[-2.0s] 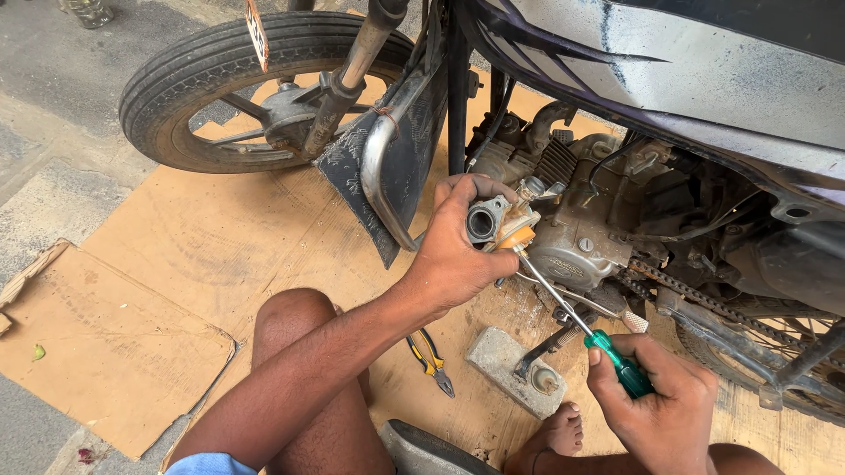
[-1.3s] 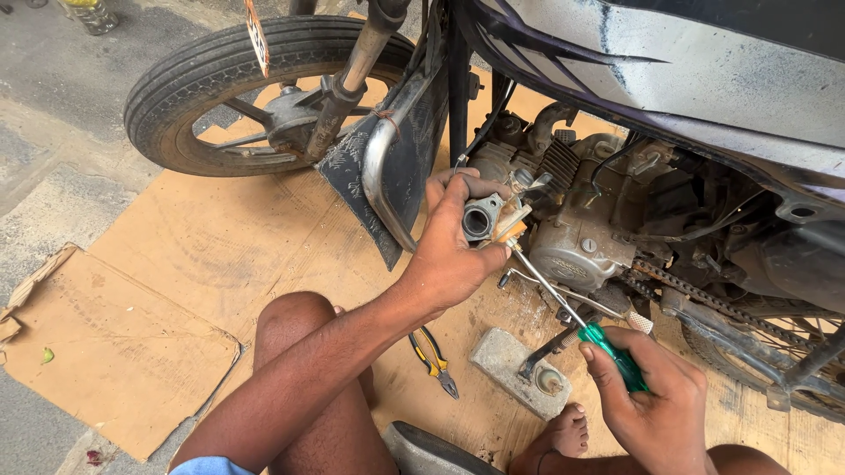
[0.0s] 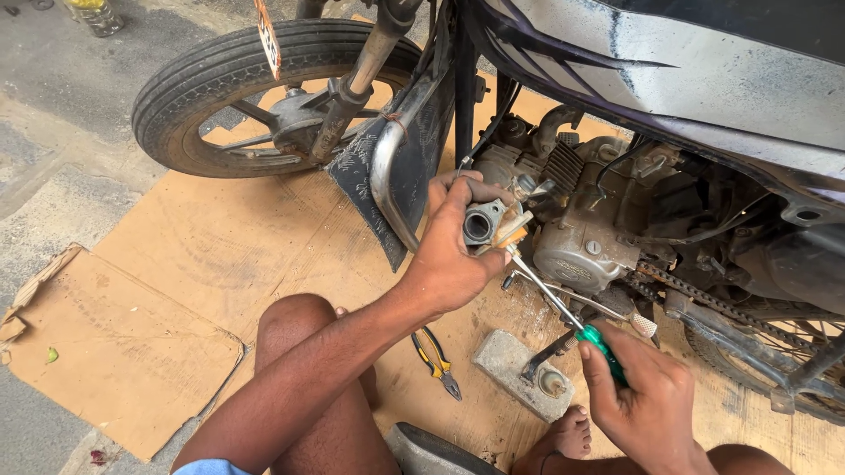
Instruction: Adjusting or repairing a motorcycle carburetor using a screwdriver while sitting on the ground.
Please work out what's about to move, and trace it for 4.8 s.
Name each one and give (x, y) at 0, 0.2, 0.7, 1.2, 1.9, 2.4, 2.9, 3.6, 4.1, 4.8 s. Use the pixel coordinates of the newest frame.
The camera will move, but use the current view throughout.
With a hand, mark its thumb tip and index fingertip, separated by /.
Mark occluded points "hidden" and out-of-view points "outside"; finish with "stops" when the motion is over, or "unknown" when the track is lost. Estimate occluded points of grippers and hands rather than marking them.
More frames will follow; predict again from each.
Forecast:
right hand: (586, 346)/(593, 325) (583, 346)/(599, 321) (595, 336)/(606, 328) (595, 342)/(613, 323) (589, 355)/(612, 330) (590, 356)/(613, 330) (589, 353)/(609, 336) (592, 345)/(607, 326) (602, 339)/(618, 331) (595, 343)/(609, 329)

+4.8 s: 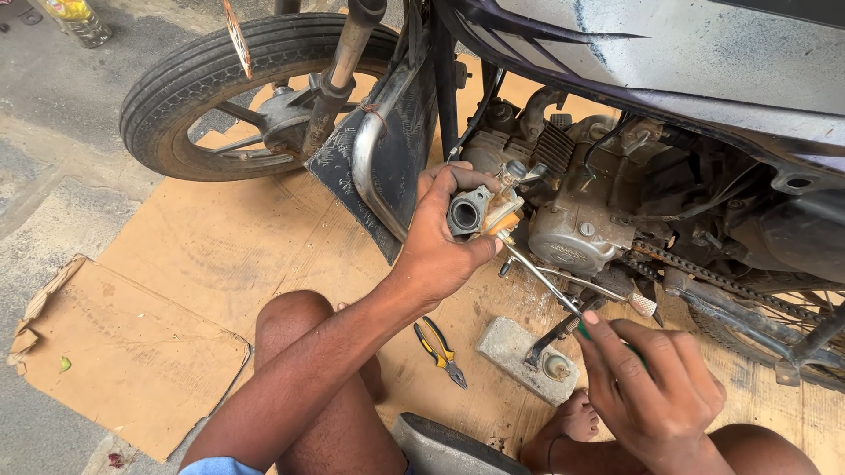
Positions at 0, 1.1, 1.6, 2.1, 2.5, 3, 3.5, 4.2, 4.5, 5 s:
right hand: (583, 326)/(594, 312) (585, 330)/(594, 318) (592, 334)/(597, 315) (586, 325)/(605, 310) (588, 327)/(600, 306) (579, 328)/(595, 304) (592, 326)/(605, 305) (578, 329)/(595, 310) (580, 323)/(615, 305) (570, 331)/(608, 313)

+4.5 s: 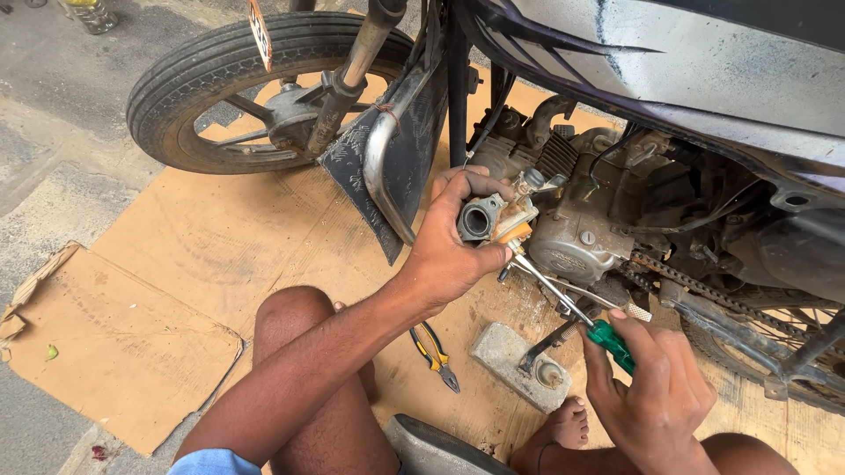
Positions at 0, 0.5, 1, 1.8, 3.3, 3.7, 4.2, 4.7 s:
right hand: (586, 331)/(623, 314) (576, 338)/(615, 321) (590, 336)/(602, 320) (597, 336)/(605, 316) (580, 335)/(605, 311) (586, 336)/(611, 324) (594, 337)/(604, 320) (581, 347)/(615, 313)

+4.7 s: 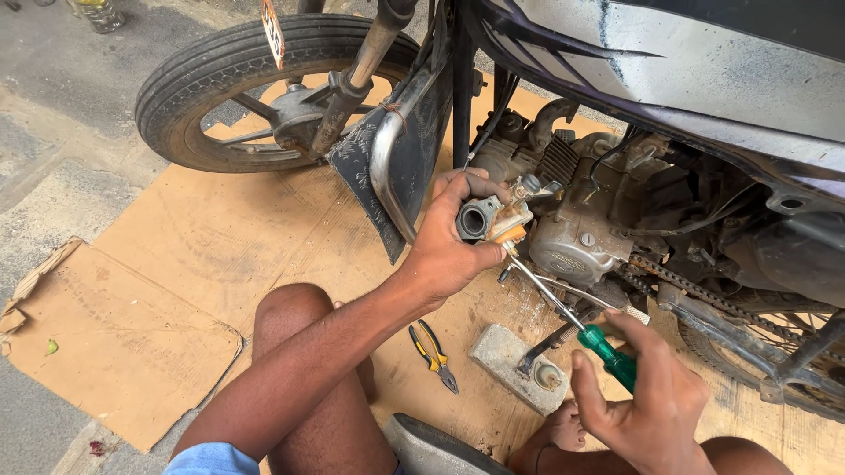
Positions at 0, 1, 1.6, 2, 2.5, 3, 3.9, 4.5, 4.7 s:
metal carburetor with orange float: (494, 218) (487, 214) (493, 215) (495, 219) (493, 216) (491, 216) (504, 215) (557, 232) (558, 232)
green-handled screwdriver: (582, 330) (575, 327) (580, 324) (584, 323) (576, 328) (577, 330) (634, 312) (594, 287) (580, 294)
left hand: (501, 255)/(506, 200) (495, 252)/(497, 198) (502, 253)/(504, 198) (503, 257)/(507, 200) (502, 256)/(505, 200) (497, 251)/(501, 197) (516, 257)/(512, 193) (571, 271)/(567, 210) (574, 266)/(568, 209)
right hand: (583, 347)/(617, 313) (568, 341)/(603, 332) (575, 338)/(609, 336) (592, 334)/(616, 310) (569, 343)/(605, 310) (571, 339)/(611, 331) (620, 309)/(639, 293) (577, 278)/(590, 255) (574, 272)/(588, 262)

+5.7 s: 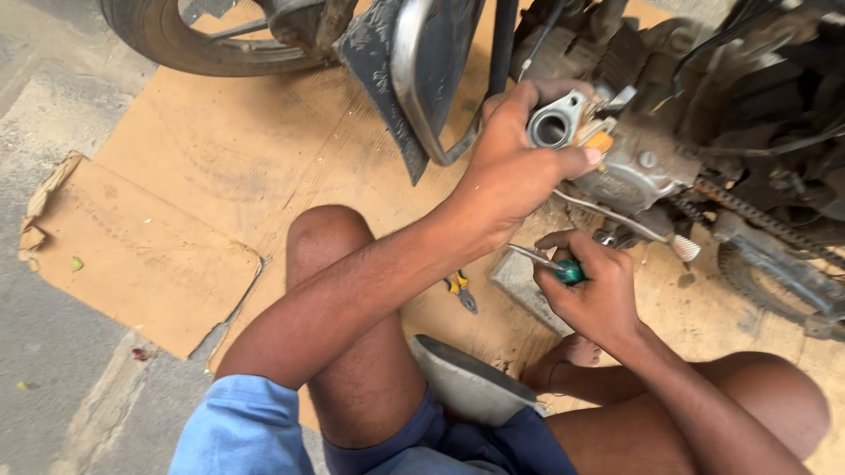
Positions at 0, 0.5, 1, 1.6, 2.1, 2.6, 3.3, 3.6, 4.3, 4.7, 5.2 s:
metal carburetor with orange float: (573, 124) (562, 96) (609, 92) (607, 98) (656, 105) (643, 102) (618, 96) (618, 97) (610, 97) (609, 98) (603, 97)
green-handled screwdriver: (553, 265) (501, 267) (471, 226) (531, 233) (635, 246) (773, 225) (702, 236) (704, 241) (694, 243) stops
left hand: (596, 158)/(577, 90) (588, 114)/(569, 66) (633, 118)/(612, 69) (637, 124)/(613, 64) (667, 107)/(657, 54) (660, 119)/(639, 59) (631, 133)/(616, 57) (629, 142)/(622, 57) (622, 150)/(620, 62) (626, 152)/(623, 62) (622, 151)/(616, 61)
right hand: (544, 268)/(542, 247) (493, 271)/(500, 257) (482, 259)/(497, 244) (504, 240)/(525, 229) (634, 266)/(639, 239) (794, 256)/(757, 214) (731, 254)/(689, 230) (730, 260)/(690, 233) (719, 264)/(684, 238) stops

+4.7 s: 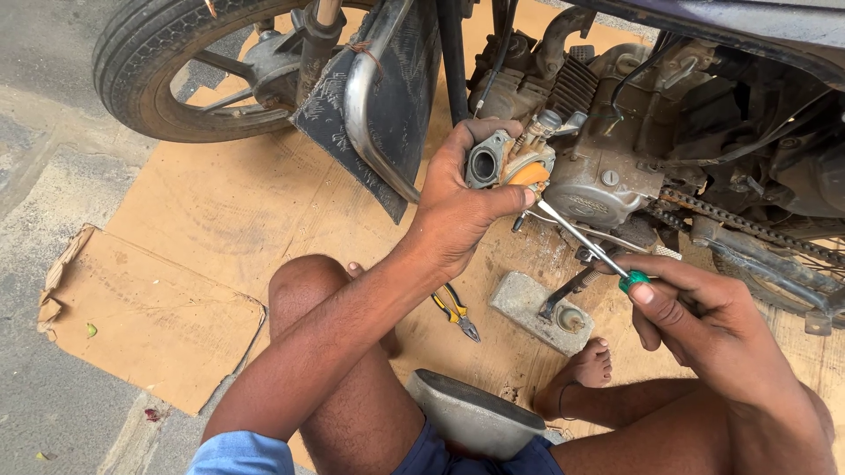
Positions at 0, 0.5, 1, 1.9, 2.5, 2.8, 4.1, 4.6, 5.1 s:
metal carburetor with orange float: (511, 158) (508, 158) (507, 160) (507, 160) (505, 161) (502, 162) (499, 166) stops
green-handled screwdriver: (621, 272) (622, 270) (618, 271) (617, 270) (619, 271) (616, 272) (613, 276) (605, 281) (603, 285)
left hand: (532, 201)/(518, 129) (531, 200)/(514, 128) (530, 201)/(514, 130) (529, 202)/(515, 132) (528, 202)/(513, 133) (526, 203)/(511, 133) (522, 207)/(509, 141) stops
right hand: (641, 288)/(617, 269) (640, 289)/(619, 268) (636, 286)/(613, 267) (635, 287)/(614, 266) (636, 289)/(616, 267) (634, 290)/(614, 267) (626, 295)/(607, 271) (609, 304)/(596, 281) (598, 307)/(607, 268)

